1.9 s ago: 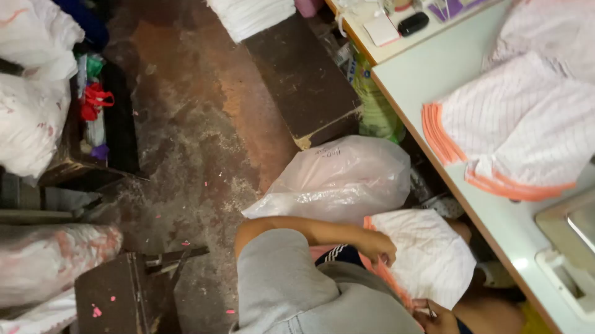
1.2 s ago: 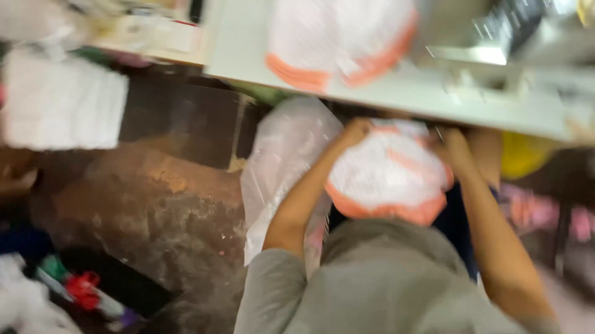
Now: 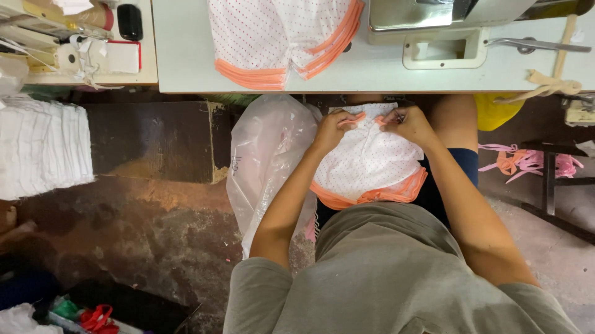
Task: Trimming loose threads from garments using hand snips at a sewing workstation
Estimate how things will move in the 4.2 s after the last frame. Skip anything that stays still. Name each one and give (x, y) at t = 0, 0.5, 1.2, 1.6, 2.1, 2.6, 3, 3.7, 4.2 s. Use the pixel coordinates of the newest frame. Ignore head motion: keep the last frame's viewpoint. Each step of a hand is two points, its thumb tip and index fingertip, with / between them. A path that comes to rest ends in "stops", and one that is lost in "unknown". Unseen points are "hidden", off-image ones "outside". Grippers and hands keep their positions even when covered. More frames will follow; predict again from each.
black thread snips: (400, 118) (486, 79) (496, 60) (480, 68) (488, 57) (495, 40) (484, 47) (474, 44) (474, 39)
white dotted shorts with orange trim: (368, 147) (386, 100) (419, 71) (410, 67) (415, 59) (404, 49) (407, 54) outside outside
left hand: (360, 126)/(359, 120) (377, 87)/(374, 83) (451, 17)/(457, 4) (435, 38)/(436, 21) (417, 12)/outside outside (448, 15)/(447, 12) (426, 41)/(444, 13) (368, 34)/outside
right hand: (379, 128)/(382, 121) (436, 83)/(450, 91) (454, 63)/(466, 50) (448, 58)/(450, 58) (460, 43)/(460, 48) (465, 24)/(461, 37) (453, 32)/(453, 38) (437, 33)/(436, 37) (442, 21)/(447, 43)

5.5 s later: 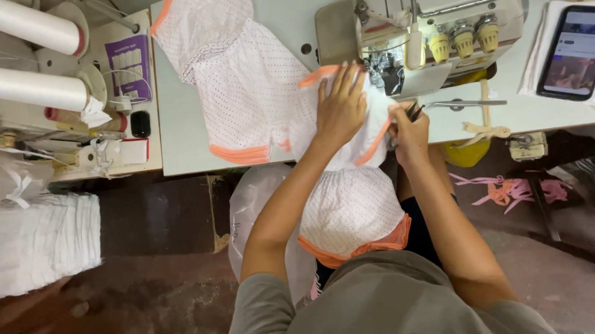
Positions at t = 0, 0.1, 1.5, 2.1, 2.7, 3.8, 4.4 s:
black thread snips: (412, 114) (416, 111) (398, 141) (325, 143) (388, 226) (366, 225) (365, 173)
white dotted shorts with orange trim: (353, 122) (358, 116) (353, 165) (245, 105) (255, 90) stops
left hand: (364, 94)/(363, 71) (371, 92)/(367, 70) (340, 154)/(341, 154) (147, 158)/(145, 154) (338, 252)/(338, 244) (334, 252)/(334, 246) (334, 188)/(330, 183)
right hand: (390, 107)/(393, 113) (399, 104)/(403, 112) (378, 160)/(383, 142) (299, 125)/(287, 126) (383, 236)/(377, 234) (363, 232)/(357, 223) (354, 182)/(352, 177)

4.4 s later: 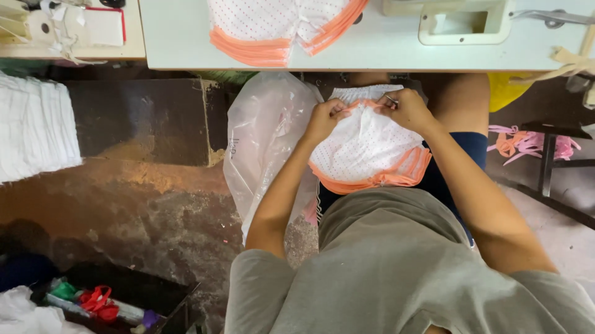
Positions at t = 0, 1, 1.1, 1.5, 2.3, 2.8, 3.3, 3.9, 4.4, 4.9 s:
black thread snips: (392, 103) (506, 47) (526, 52) (529, 34) (523, 23) (525, 19) (512, 17) (513, 17) (521, 10) (501, 22)
white dotted shorts with orange trim: (368, 135) (411, 75) (395, 77) (426, 47) (431, 22) (420, 23) (423, 24) (428, 26) (418, 16) outside
left hand: (352, 116)/(348, 110) (380, 62)/(375, 59) (389, 51)/(387, 45) outside outside outside outside outside (394, 64)/(369, 18) (414, 18)/(439, 11)
right hand: (377, 112)/(376, 106) (465, 48)/(471, 54) (470, 65)/(475, 64) (479, 34)/(490, 18) (484, 8)/(494, 18) (485, 7)/(493, 10) outside/(478, 4) (487, 0)/(478, 6) (488, 3)/(483, 4) (460, 12)/(459, 21)

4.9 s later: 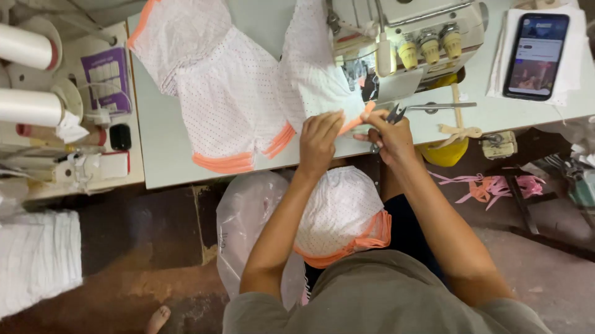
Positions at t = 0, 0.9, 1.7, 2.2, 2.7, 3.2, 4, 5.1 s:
black thread snips: (393, 117) (396, 118) (395, 122) (343, 115) (352, 106) (382, 166) (324, 161) (365, 157)
white dotted shorts with orange trim: (318, 74) (291, 59) (342, 117) (331, 121) (333, 136) (319, 215) (234, 152) (234, 152)
left hand: (330, 126)/(345, 119) (280, 87)/(287, 90) (351, 98)/(343, 75) (316, 78)/(314, 51) (328, 109)/(317, 104) (297, 182)/(297, 187) (240, 183)/(237, 168) (356, 261)/(366, 257)
right hand: (363, 115)/(366, 120) (376, 105)/(370, 120) (374, 114)/(378, 118) (341, 114)/(334, 113) (354, 113)/(349, 101) (361, 182)/(361, 171) (318, 163)/(315, 160) (356, 156)/(351, 153)

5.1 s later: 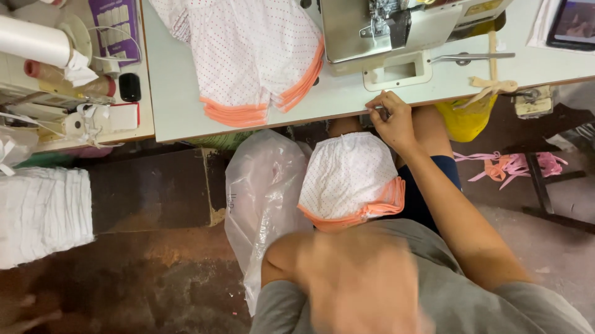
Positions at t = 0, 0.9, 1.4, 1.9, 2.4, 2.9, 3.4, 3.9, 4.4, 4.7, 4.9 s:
black thread snips: (381, 111) (379, 195) (385, 162) (381, 163) (376, 164) (373, 155) (360, 147) (354, 150) (417, 87) (443, 69) (429, 71)
white dotted shorts with orange trim: (350, 180) (347, 177) (348, 175) (348, 179) (347, 177) (348, 179) (348, 179) (345, 176) (360, 122) (364, 108) (357, 92)
left hand: (370, 199)/(381, 193) (334, 218)/(334, 215) (322, 167)/(325, 165) (337, 223)/(336, 216) (326, 166)/(328, 164) (330, 159)/(326, 155) (325, 163)/(323, 161) (321, 169)/(318, 166) (325, 104)/(324, 101) (369, 40)/(370, 27) (361, 57)/(365, 47)
right hand: (371, 110)/(366, 105) (367, 207)/(365, 197) (374, 175)/(379, 173) (380, 160)/(380, 156) (365, 183)/(360, 177) (355, 168)/(361, 163) (351, 165)/(351, 157) (346, 163)/(345, 157) (380, 98)/(386, 98) (400, 72)/(405, 68) (394, 75)/(403, 63)

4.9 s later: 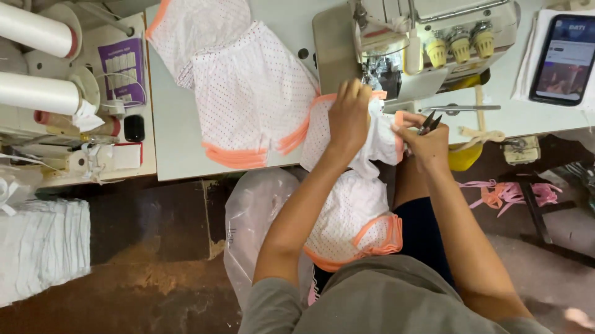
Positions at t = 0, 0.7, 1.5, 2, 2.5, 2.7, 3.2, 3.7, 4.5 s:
black thread snips: (429, 124) (426, 117) (418, 118) (419, 114) (405, 113) (403, 116) (407, 123) (391, 125) (352, 99)
white dotted shorts with orange trim: (358, 135) (360, 127) (357, 128) (333, 124) (334, 67) (329, 58) (324, 64) (340, 124) (339, 110)
left hand: (362, 110)/(366, 103) (354, 80)/(358, 67) (382, 101)/(383, 97) (274, 129)/(258, 97) (330, 127)/(352, 107) (322, 115)/(340, 91) (302, 59)/(294, 43) (351, 113)/(361, 93) (345, 67)/(350, 39)
right hand: (394, 127)/(403, 114) (398, 111)/(402, 108) (391, 112)/(392, 114) (395, 111)/(394, 113) (376, 103)/(381, 117) (375, 104)/(380, 121) (381, 113)/(383, 127) (362, 124)/(366, 130) (347, 96)/(343, 96)

